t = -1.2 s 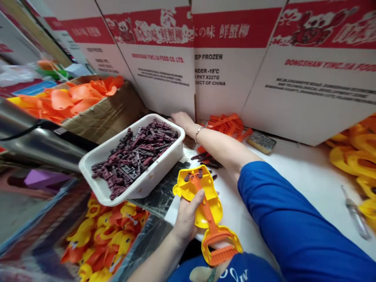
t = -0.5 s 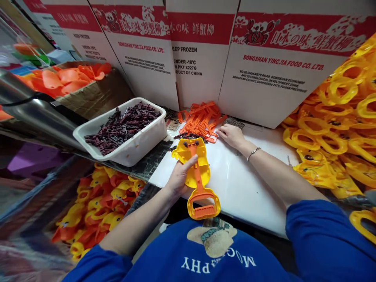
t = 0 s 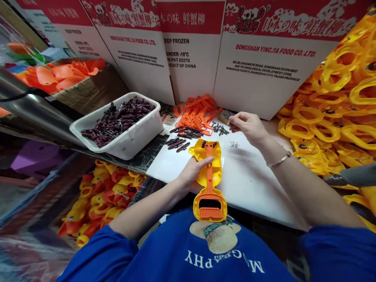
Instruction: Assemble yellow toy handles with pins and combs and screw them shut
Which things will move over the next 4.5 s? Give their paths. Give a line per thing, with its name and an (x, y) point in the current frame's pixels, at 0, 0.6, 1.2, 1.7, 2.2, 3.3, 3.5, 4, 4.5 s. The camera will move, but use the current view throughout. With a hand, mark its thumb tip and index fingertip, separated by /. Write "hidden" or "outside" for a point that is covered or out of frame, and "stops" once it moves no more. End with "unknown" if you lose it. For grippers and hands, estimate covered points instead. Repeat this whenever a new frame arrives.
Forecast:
yellow duck shell half with orange comb lever and pins: (209, 177) (223, 186) (223, 187) (223, 187) (221, 179) (218, 177) stops
left hand: (219, 158)/(215, 153) (235, 173)/(232, 161) (238, 173)/(233, 164) (236, 171)/(232, 161) (234, 166)/(226, 157) (223, 176)/(209, 153) (223, 175)/(208, 153) (221, 179)/(206, 156) (220, 181)/(205, 156)
right hand: (226, 117)/(230, 125) (230, 164)/(230, 168) (230, 169)/(225, 168) (230, 161)/(227, 163) (228, 160)/(227, 160) (226, 166)/(224, 162) (225, 167)/(224, 162) (227, 167)/(226, 162) (226, 167)/(225, 171)

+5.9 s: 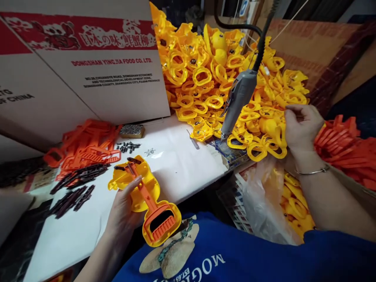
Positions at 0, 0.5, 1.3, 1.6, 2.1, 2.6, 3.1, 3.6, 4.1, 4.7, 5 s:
yellow duck shell half with orange comb lever and pins: (144, 197) (148, 194) (153, 190) (153, 193) (148, 198) (134, 196) (137, 193) (136, 191) (140, 206) (147, 185) (151, 184)
yellow duck shell cover half: hidden (287, 99) (282, 92) (257, 107) (190, 148) (168, 167) (175, 166) (177, 153) (175, 160) (176, 166) (175, 169)
left hand: (144, 177)/(143, 171) (150, 178)/(148, 171) (152, 175)/(153, 169) (148, 176)/(151, 167) (143, 179)/(151, 171) (125, 179)/(134, 170) (130, 173)/(138, 166) (101, 176)/(127, 166) (123, 181)/(153, 172) (145, 177)/(130, 157) (146, 175)/(135, 156)
right hand: (283, 109)/(285, 108) (289, 106)/(292, 113) (272, 105)/(289, 80) unknown

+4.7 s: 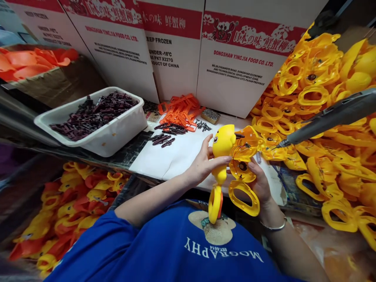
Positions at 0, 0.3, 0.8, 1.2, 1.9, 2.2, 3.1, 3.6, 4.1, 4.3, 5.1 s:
yellow duck shell half with orange comb lever and pins: (220, 163) (223, 164) (225, 165) (225, 164) (223, 162) (201, 163) (205, 177) (207, 174) (210, 170) (210, 168) (212, 173)
yellow duck shell cover half: (244, 164) (243, 165) (241, 167) (239, 164) (236, 162) (219, 168) (223, 179) (225, 175) (227, 171) (227, 171) (229, 174)
left hand: (233, 157)/(214, 134) (235, 156)/(217, 135) (237, 157)/(222, 138) (237, 158)/(220, 138) (233, 163)/(218, 139) (211, 180)/(215, 156) (213, 193)/(215, 167) (214, 194)/(216, 162) (216, 191)/(214, 148) (218, 191)/(205, 141) (216, 200)/(211, 148)
right hand: (246, 161)/(238, 152) (243, 163)/(238, 152) (239, 163)/(235, 152) (236, 162)/(232, 150) (229, 166)/(232, 146) (213, 182)/(241, 157) (220, 192)/(245, 170) (219, 191)/(241, 164) (220, 186)/(242, 156) (222, 185)/(240, 154) (224, 190)/(242, 158)

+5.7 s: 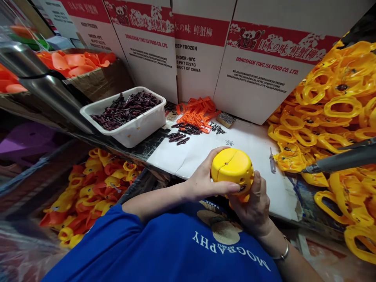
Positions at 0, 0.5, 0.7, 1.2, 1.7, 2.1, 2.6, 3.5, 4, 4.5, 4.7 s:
yellow duck shell half with orange comb lever and pins: (222, 172) (224, 170) (227, 172) (240, 173) (240, 175) (233, 174) (230, 176) (228, 176) (225, 174) (242, 165) (244, 163)
yellow duck shell cover half: (239, 175) (238, 175) (238, 179) (241, 184) (241, 182) (236, 182) (235, 182) (233, 181) (230, 180) (243, 169) (246, 167)
left hand: (238, 195)/(232, 149) (238, 190)/(228, 147) (239, 185)/(232, 152) (251, 182)/(243, 151) (237, 169)/(218, 175) (239, 181)/(229, 161) (245, 180)/(233, 162) (240, 190)/(230, 161) (240, 179)/(228, 155) (244, 138)/(238, 143) (249, 182)/(238, 166)
right hand: (229, 190)/(258, 174) (238, 192)/(254, 165) (245, 189)/(240, 157) (245, 189)/(242, 157) (244, 188)/(244, 162) (233, 190)/(240, 158) (248, 172)/(234, 158) (236, 185)/(233, 159) (235, 175)/(231, 153) (250, 166)/(250, 146) (252, 167)/(258, 146)

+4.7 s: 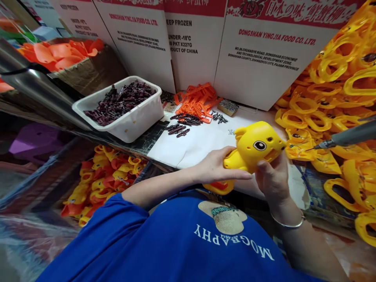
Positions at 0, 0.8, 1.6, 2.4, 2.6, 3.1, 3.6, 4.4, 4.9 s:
yellow duck shell half with orange comb lever and pins: (247, 154) (237, 159) (236, 158) (227, 164) (227, 163) (222, 162) (233, 156) (225, 159) (227, 160)
yellow duck shell cover half: (249, 158) (239, 163) (238, 162) (229, 168) (229, 168) (224, 165) (234, 159) (226, 162) (228, 163)
left hand: (252, 175)/(241, 157) (242, 183)/(237, 166) (247, 181)/(237, 161) (242, 161)/(237, 138) (244, 172)/(239, 141) (242, 145)/(233, 137) (240, 175)/(234, 159) (229, 175)/(231, 164) (233, 177)/(229, 168)
right hand: (256, 159)/(263, 134) (235, 172)/(244, 153) (238, 170)/(238, 157) (228, 176)/(232, 159) (224, 182)/(228, 159) (221, 173)/(224, 151) (234, 168)/(235, 152) (226, 169)/(229, 156) (229, 172)/(228, 158)

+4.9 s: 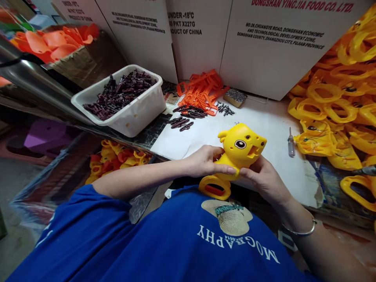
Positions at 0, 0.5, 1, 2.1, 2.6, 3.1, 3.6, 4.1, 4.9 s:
yellow duck shell half with orange comb lever and pins: (234, 155) (239, 156) (233, 154) (224, 151) (231, 151) (227, 166) (226, 139) (260, 122) (227, 103)
yellow duck shell cover half: (236, 158) (241, 159) (235, 157) (227, 153) (232, 157) (230, 172) (229, 141) (262, 125) (230, 106)
left hand: (241, 174)/(236, 163) (245, 177)/(238, 159) (240, 177)/(235, 161) (226, 149)/(233, 146) (234, 177)/(233, 155) (233, 182)/(228, 143) (228, 114)/(227, 114) (233, 150)/(232, 135) (227, 105)/(232, 127)
right hand: (236, 168)/(236, 153) (239, 171)/(238, 155) (236, 168)/(235, 151) (248, 145)/(237, 138) (242, 153)/(246, 121) (243, 169)/(236, 142) (229, 168)/(222, 159) (240, 162)/(235, 155) (259, 142)/(243, 135)

